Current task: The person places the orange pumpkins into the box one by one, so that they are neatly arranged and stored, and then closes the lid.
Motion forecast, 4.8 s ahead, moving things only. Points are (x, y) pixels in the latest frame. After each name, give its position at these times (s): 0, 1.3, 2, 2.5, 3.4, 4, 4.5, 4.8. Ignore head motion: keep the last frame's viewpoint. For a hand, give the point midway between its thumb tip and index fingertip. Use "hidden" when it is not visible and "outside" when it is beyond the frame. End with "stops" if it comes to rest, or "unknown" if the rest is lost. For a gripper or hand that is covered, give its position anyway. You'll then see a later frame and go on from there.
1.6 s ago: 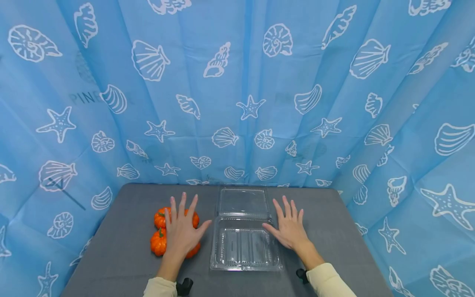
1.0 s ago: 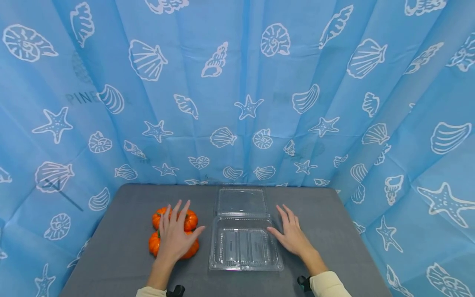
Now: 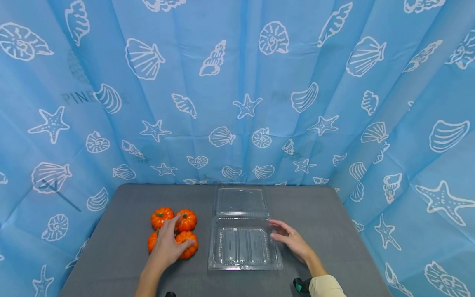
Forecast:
small orange pumpkin: (186, 245) (190, 237) (198, 225) (200, 233) (199, 218) (214, 213) (232, 214) (243, 219)
left hand: (193, 227) (199, 229) (201, 223) (212, 225) (208, 216) (221, 211) (237, 212) (247, 219)

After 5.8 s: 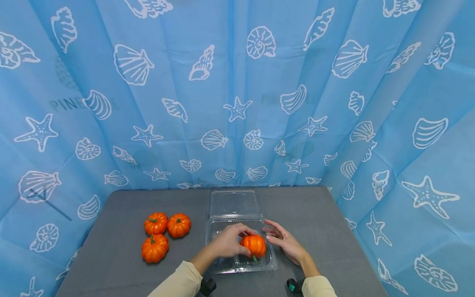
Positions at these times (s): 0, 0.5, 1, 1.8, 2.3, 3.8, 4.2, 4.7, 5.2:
left hand: (259, 246) (261, 249) (262, 250) (262, 250) (261, 231) (221, 210) (209, 208) (197, 217) (192, 222)

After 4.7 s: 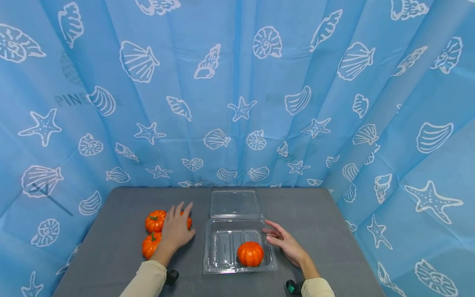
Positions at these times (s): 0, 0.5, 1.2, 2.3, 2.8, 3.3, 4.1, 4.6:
small orange pumpkin: (181, 222) (181, 222) (183, 212) (199, 208) (211, 218) (218, 225) (227, 244) (226, 248)
left hand: (198, 216) (193, 220) (195, 210) (208, 205) (218, 215) (228, 222) (236, 244) (236, 248)

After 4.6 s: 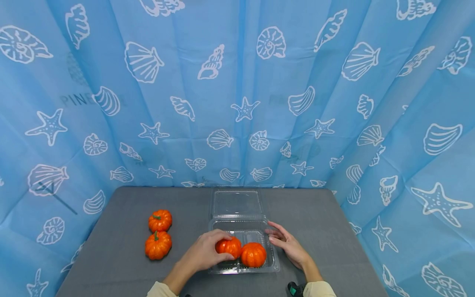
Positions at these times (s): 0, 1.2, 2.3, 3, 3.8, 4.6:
left hand: (239, 249) (236, 235) (217, 217) (194, 220) (175, 227) (170, 230)

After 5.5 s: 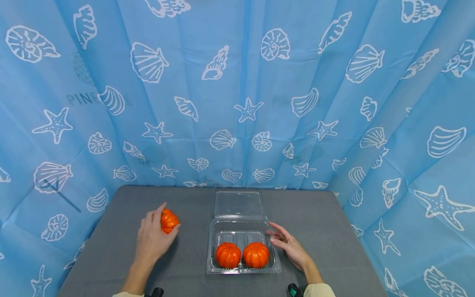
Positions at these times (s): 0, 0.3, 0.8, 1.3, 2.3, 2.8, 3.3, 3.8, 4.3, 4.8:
small orange pumpkin: (168, 224) (174, 220) (185, 218) (201, 218) (228, 215) (241, 219) (251, 226) (254, 229) (255, 232) (257, 233)
left hand: (177, 215) (183, 212) (195, 212) (208, 211) (233, 211) (246, 215) (256, 222) (258, 225) (261, 228) (262, 227)

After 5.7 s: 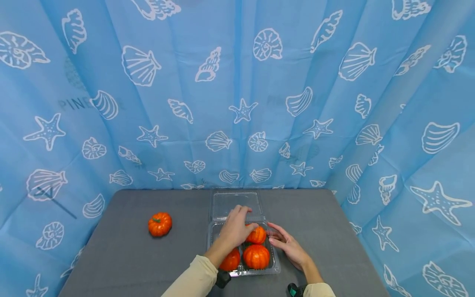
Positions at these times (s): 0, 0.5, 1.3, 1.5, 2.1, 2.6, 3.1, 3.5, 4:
left hand: (260, 218) (259, 212) (241, 208) (234, 207) (211, 205) (192, 208) (179, 211) (171, 215) (170, 218)

